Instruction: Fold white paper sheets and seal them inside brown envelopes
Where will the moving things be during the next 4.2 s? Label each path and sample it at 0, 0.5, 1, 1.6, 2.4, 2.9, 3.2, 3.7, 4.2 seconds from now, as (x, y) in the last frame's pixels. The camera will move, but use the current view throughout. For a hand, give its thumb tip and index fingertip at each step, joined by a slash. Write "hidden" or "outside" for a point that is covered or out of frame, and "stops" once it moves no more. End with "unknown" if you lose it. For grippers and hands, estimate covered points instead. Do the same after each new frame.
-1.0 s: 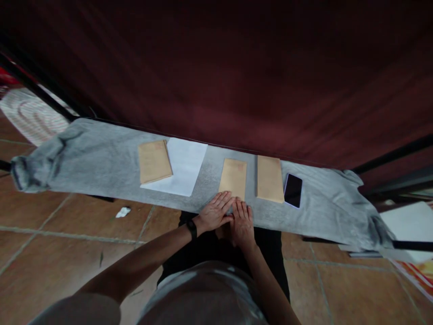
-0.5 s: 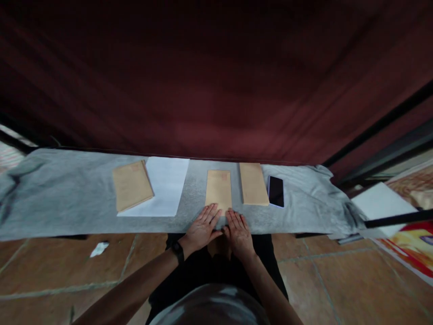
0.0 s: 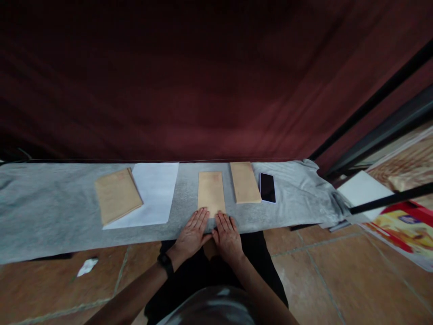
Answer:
brown envelope: (211, 193) (211, 193) (211, 193) (211, 193) (211, 193) (211, 190) (227, 184) (246, 182) (246, 183)
left hand: (209, 233)/(210, 215) (209, 232)/(207, 214) (213, 235)/(215, 217) (214, 240)/(214, 218) (212, 231)/(211, 215) (208, 211)/(201, 201) (225, 210)/(223, 200) (219, 224)/(219, 222) (216, 229)/(218, 227)
right hand: (213, 230)/(215, 216) (217, 232)/(220, 215) (215, 230)/(215, 216) (214, 233)/(218, 217) (217, 225)/(218, 211) (213, 224)/(215, 210) (241, 204)/(238, 206) (248, 198)/(250, 205) (247, 196)/(245, 203)

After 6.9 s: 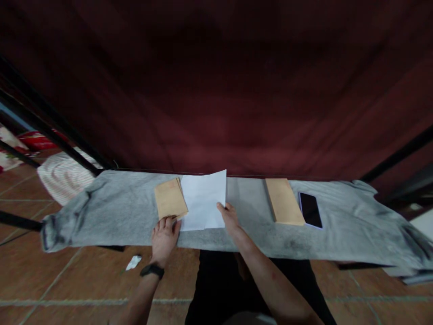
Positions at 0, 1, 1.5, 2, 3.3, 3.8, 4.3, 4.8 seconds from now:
white paper sheet: (204, 200) (242, 215) (242, 214) (241, 214) (250, 228) (249, 230) (249, 230) (247, 224)
left hand: (178, 223)/(174, 219) (247, 241)/(245, 225) (231, 224)/(228, 210) unknown
right hand: (221, 205)/(222, 210) (263, 228)/(264, 217) (253, 232)/(256, 217) (256, 233)/(258, 218) (270, 253)/(263, 239) (270, 257)/(261, 245) (268, 253)/(261, 240) (265, 246)/(258, 235)

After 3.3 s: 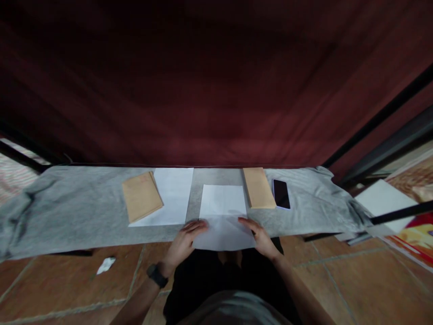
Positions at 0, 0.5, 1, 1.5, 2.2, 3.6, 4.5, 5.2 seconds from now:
white paper sheet: (224, 216) (222, 219) (223, 219) (221, 215) (219, 203) stops
left hand: (196, 240)/(210, 231) (189, 243)/(207, 233) (194, 232)/(205, 226) (192, 228)/(205, 221) (223, 203)/(221, 193) (213, 215)/(211, 202) (214, 234)/(222, 220) (212, 222)/(206, 209)
right hand: (244, 236)/(238, 225) (244, 241)/(236, 231) (243, 237)/(236, 226) (240, 231)/(234, 222) (242, 219)/(233, 210) (218, 218)/(220, 205) (228, 212)/(230, 200) (228, 216)/(230, 204)

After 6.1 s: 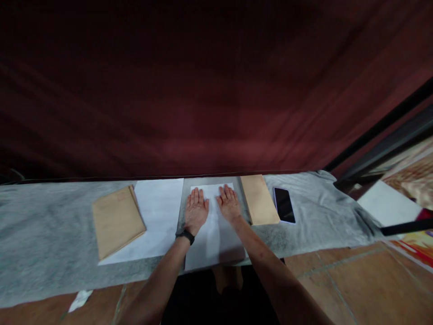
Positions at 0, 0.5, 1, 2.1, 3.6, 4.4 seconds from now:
white paper sheet: (214, 222) (214, 222) (214, 222) (217, 233) (214, 226) (215, 226)
left hand: (206, 201)/(201, 191) (207, 212)/(203, 199) (203, 270)/(204, 248) (190, 262)/(193, 260) (191, 232)/(189, 233) (209, 226)/(206, 212)
right hand: (218, 198)/(221, 189) (223, 205)/(227, 193) (229, 254)/(229, 235) (247, 250)/(242, 246) (218, 229)/(221, 214) (218, 224)/(219, 212)

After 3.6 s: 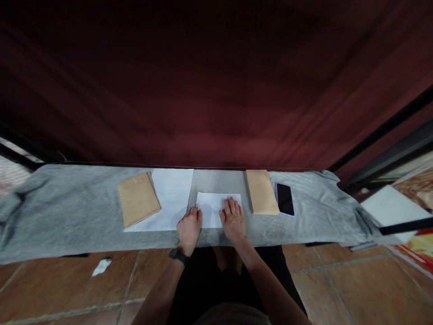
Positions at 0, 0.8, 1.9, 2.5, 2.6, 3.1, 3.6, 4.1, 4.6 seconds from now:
left hand: (199, 213)/(197, 214) (214, 210)/(213, 198) (230, 206)/(224, 196) (209, 212)/(203, 200) (209, 212)/(203, 200) (210, 213)/(204, 200) (211, 213)/(204, 200) (220, 221)/(223, 208) (219, 221)/(224, 208)
right hand: (222, 213)/(225, 200) (222, 208)/(224, 199) (233, 212)/(232, 200) (231, 211)/(233, 199) (229, 209)/(232, 199) (216, 214)/(218, 202) (228, 218)/(231, 204) (228, 218)/(231, 204) (237, 225)/(239, 211)

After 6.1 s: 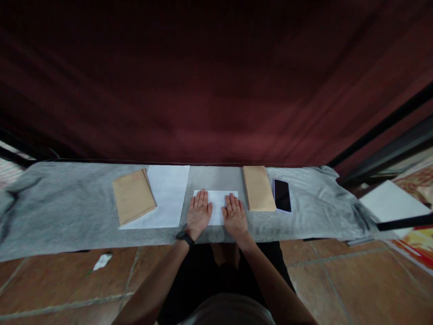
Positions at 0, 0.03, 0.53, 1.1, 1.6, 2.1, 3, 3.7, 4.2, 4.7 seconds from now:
white paper sheet: (216, 208) (216, 208) (216, 208) (213, 209) (218, 195) (216, 210) stops
left hand: (210, 205)/(207, 192) (208, 206)/(205, 193) (198, 212)/(193, 200) (200, 213)/(197, 213) (201, 212)/(199, 205) unknown
right hand: (224, 209)/(227, 197) (224, 209)/(227, 197) (224, 209)/(227, 197) (219, 220)/(220, 205) (233, 204)/(230, 199) (243, 220)/(246, 213) (222, 214)/(223, 201) (214, 206)/(215, 194) (223, 206)/(224, 194) (224, 206)/(225, 194)

